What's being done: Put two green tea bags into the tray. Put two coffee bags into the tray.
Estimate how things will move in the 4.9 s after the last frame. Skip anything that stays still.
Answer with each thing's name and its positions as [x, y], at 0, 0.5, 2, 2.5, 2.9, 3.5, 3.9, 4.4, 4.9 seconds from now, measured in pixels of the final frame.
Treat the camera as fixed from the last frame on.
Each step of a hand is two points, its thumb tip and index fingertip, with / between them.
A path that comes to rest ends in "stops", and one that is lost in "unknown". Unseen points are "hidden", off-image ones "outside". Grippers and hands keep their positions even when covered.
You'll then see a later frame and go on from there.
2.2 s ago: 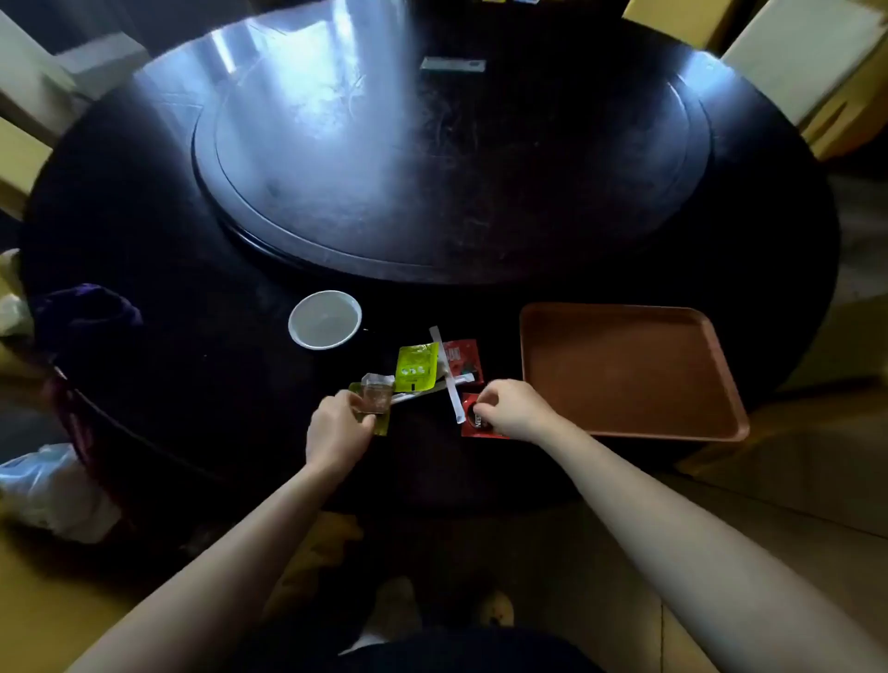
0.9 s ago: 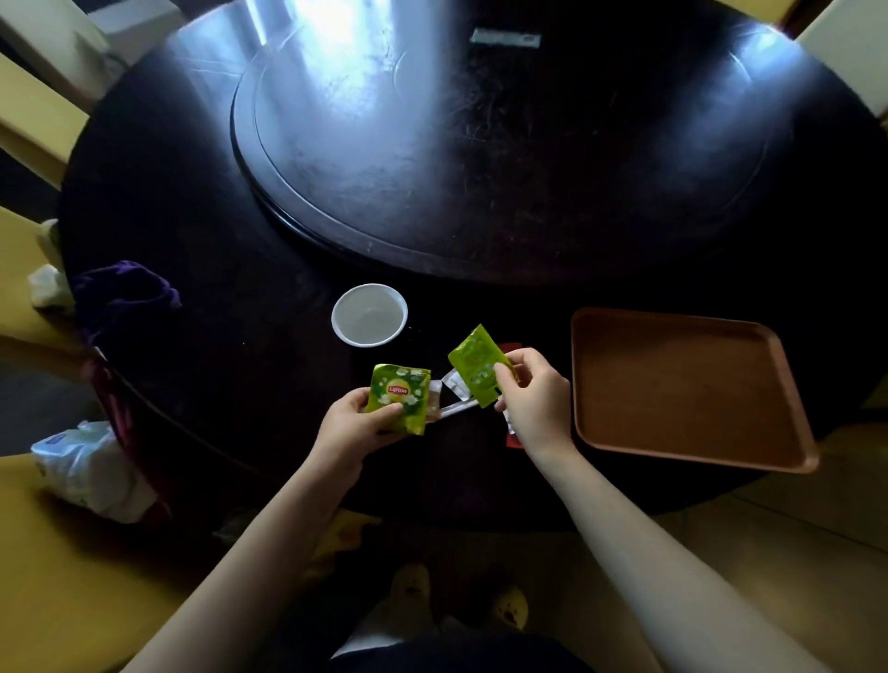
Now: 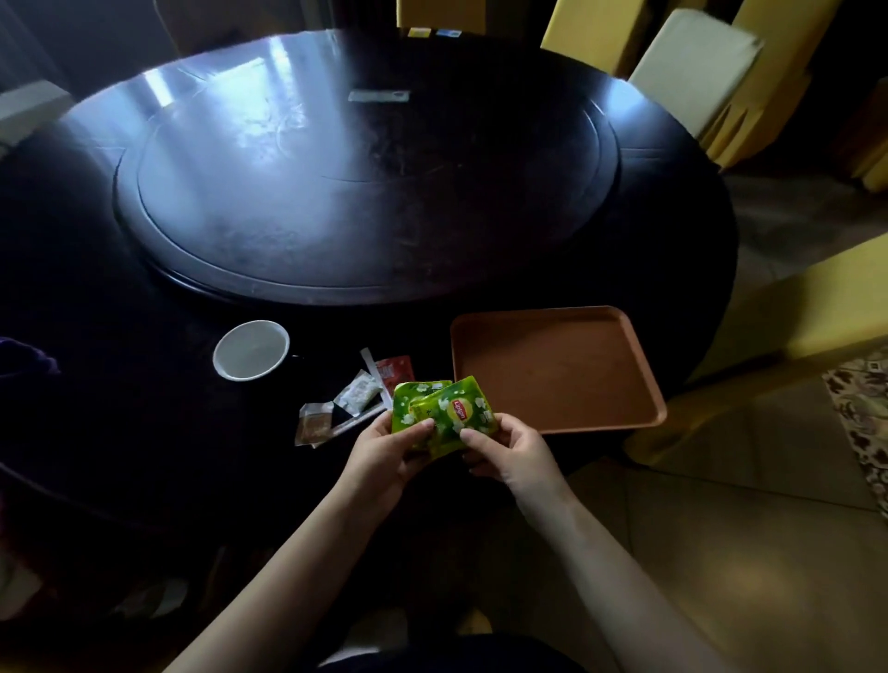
green Lipton tea bag: [455, 413] [521, 372] [481, 332] stops
green Lipton tea bag: [413, 402] [426, 406] [486, 337] [525, 334] stops
red Nescafe coffee bag: [425, 444] [425, 444] [425, 444] [425, 444] [425, 444] [425, 444] [425, 444] [425, 444] [424, 411]
left hand: [435, 422]/[435, 403] [426, 405]/[434, 400] [488, 340]/[492, 335] [457, 362]/[443, 350] [454, 367]/[449, 361] [452, 367]/[449, 362] [426, 367]/[426, 354] [394, 369]/[387, 348] [382, 348]/[379, 345]
right hand: [462, 431]/[463, 419] [538, 366]/[540, 365] [495, 349]/[494, 344] [535, 340]/[537, 340] [532, 336]/[543, 335] [534, 337]/[545, 335] [533, 330]/[543, 326] [432, 411]/[427, 387] [433, 388]/[434, 382]

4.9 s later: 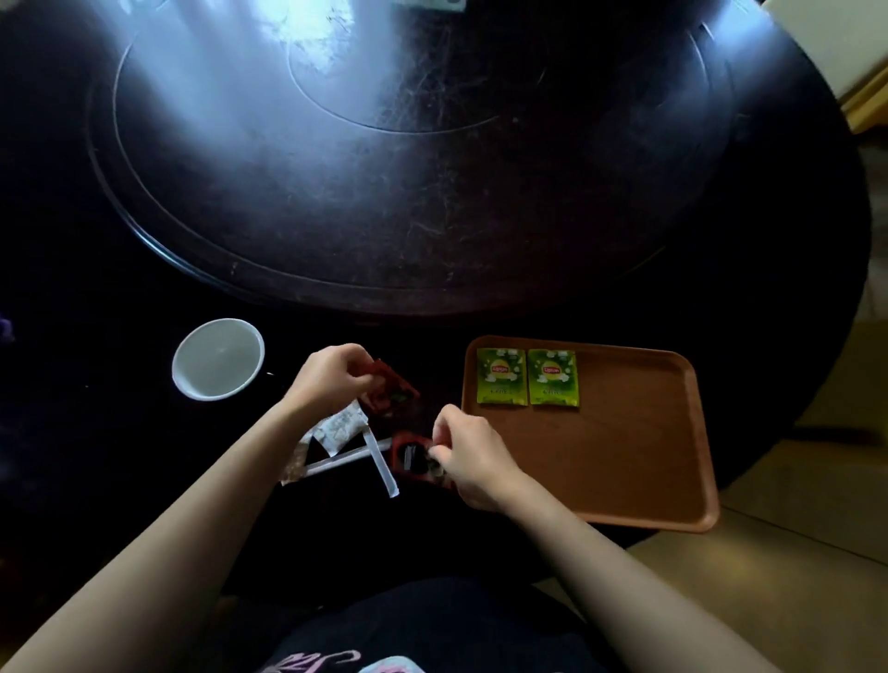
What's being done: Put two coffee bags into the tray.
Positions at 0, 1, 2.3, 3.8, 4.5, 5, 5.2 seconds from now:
red Nescafe coffee bag: [419, 459] [612, 379] [603, 383] stops
red Nescafe coffee bag: [391, 389] [461, 403] [566, 407] [670, 391] [648, 388] [650, 388] [655, 389]
left hand: [377, 380]/[374, 375] [456, 396]/[455, 388] [551, 399]/[556, 389] [557, 399]/[553, 392] [466, 412]/[459, 387] [464, 414]/[458, 390] [462, 421]/[463, 401]
right hand: [432, 444]/[434, 438] [627, 385]/[632, 385] [583, 394]/[540, 431] [685, 390]/[694, 378] [671, 384]/[688, 366] [683, 387]/[701, 367] [632, 406]/[636, 385]

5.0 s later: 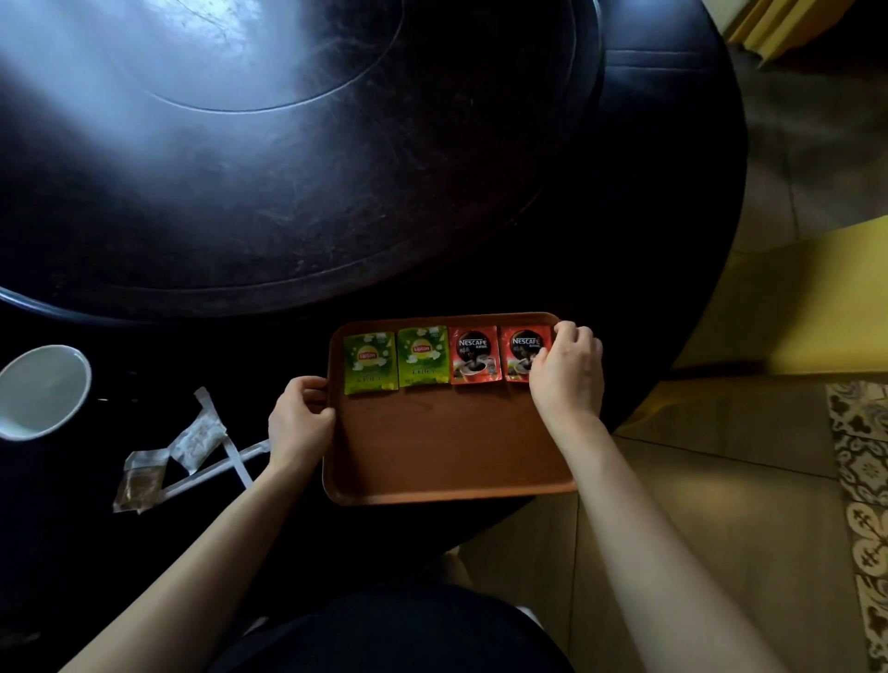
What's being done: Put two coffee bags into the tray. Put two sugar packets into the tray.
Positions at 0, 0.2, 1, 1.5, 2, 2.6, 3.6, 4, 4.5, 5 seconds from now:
brown sugar packet: [142, 480] [142, 480] [145, 461] [134, 448] [173, 441] [232, 420] [352, 409] [347, 452] [360, 440] [356, 445]
brown sugar packet: [197, 441] [197, 441] [197, 441] [186, 442] [205, 430] [249, 441] [325, 449] [300, 487] [320, 486] [290, 473]
white paper-wrapped straw: [225, 438] [225, 438] [225, 438] [207, 457] [215, 452] [324, 384] [410, 396] [385, 384] [403, 388] [377, 391]
white paper-wrapped straw: [209, 472] [209, 472] [209, 472] [199, 481] [225, 465] [326, 383] [410, 392] [384, 385] [400, 389] [376, 395]
left hand: [327, 408]/[323, 383] [322, 416]/[325, 394] [156, 464]/[136, 443] [158, 452]/[153, 435] [193, 446]/[184, 425] [241, 410]/[257, 410] [335, 408]/[347, 410] [331, 440]/[338, 444] [335, 439]/[341, 445] [294, 457]/[296, 432]
right hand: [548, 347]/[566, 325] [490, 375]/[497, 353] [213, 478]/[236, 434] [220, 466]/[232, 455] [219, 461]/[232, 454] [300, 411]/[295, 432] [358, 432]/[365, 426] [366, 437]/[366, 438] [368, 424]/[378, 426] [368, 422]/[383, 432]

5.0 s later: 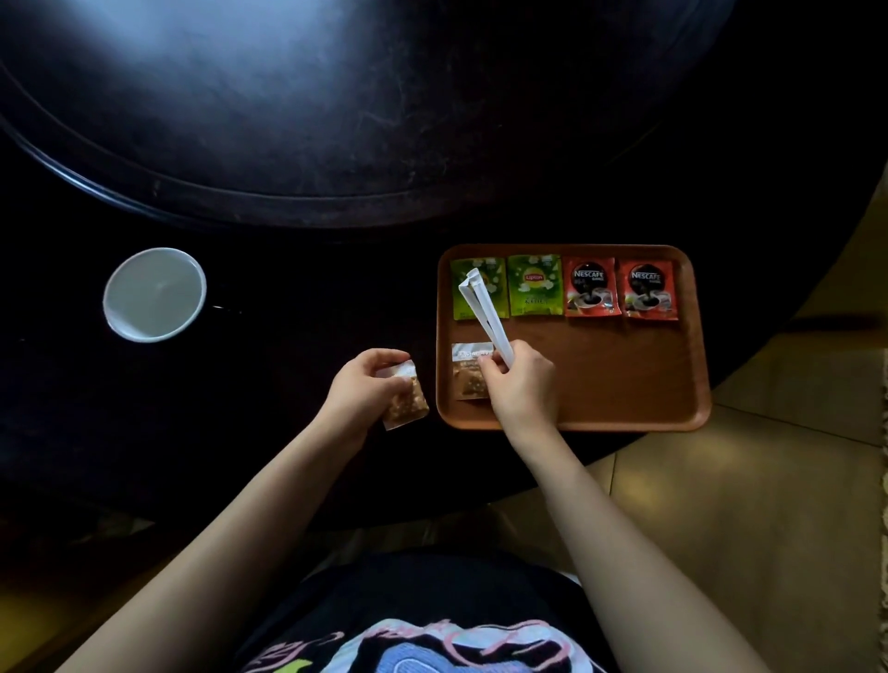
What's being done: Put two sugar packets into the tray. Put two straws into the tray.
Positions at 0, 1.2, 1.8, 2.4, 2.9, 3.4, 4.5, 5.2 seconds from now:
brown sugar packet: [472, 372] [532, 373] stops
brown sugar packet: [402, 395] [478, 374] [481, 373] [475, 377] stops
white paper-wrapped straw: [493, 318] [562, 334] [553, 331] [587, 252] [578, 346] [569, 345] [459, 139] [459, 139]
white paper-wrapped straw: [484, 323] [549, 337] [540, 335] [563, 302] [490, 294] [501, 312] [594, 353] [574, 367]
left hand: [410, 379]/[411, 355] [480, 375]/[483, 342] [486, 366]/[484, 338] [576, 291]/[581, 297] [481, 300]/[498, 303] [505, 319]/[520, 322] [526, 324]/[524, 319] [451, 332]/[436, 313]
right hand: [484, 350]/[496, 360] [543, 367]/[553, 365] [547, 359]/[568, 368] [651, 299]/[630, 311] [649, 356]/[640, 347] [643, 352]/[646, 345] [707, 376]/[705, 371] [674, 377]/[690, 376]

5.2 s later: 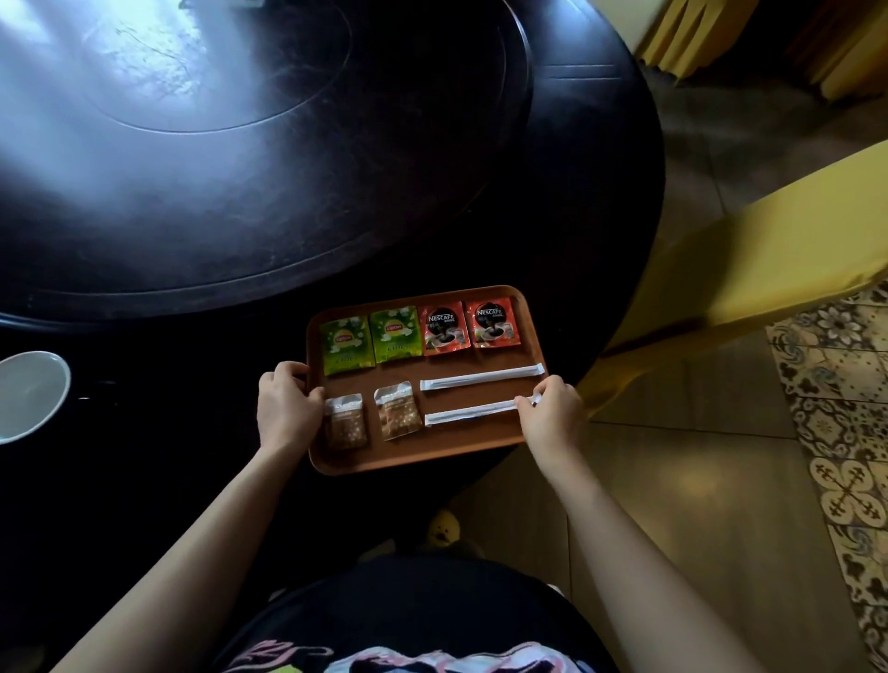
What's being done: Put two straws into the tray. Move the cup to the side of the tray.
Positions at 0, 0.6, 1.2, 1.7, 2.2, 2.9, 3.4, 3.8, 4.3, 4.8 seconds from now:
white paper-wrapped straw: [483, 409] [353, 263] stops
brown rectangular tray: [429, 379] [429, 378] [388, 340] [260, 246] [217, 196] stops
cup with white interior: [25, 397] [25, 397] [25, 397] [25, 397] [25, 397] [25, 397] [25, 397] [14, 397] outside [7, 226]
left hand: [318, 386]/[305, 371] [313, 392]/[305, 381] [261, 375]/[252, 361] [131, 290]/[132, 278] [99, 227]/[101, 221] [102, 232]/[106, 225] [34, 309]/[21, 270] [6, 310]/[8, 269] outside [3, 308]/outside
right hand: [524, 392]/[538, 389] [548, 378]/[551, 367] [520, 333]/[521, 326] [396, 227]/[395, 223] [334, 183]/[337, 182] [339, 193]/[349, 194] [87, 372]/[104, 369] [75, 407]/[98, 418] [58, 273]/[55, 279] [70, 217]/[81, 225]

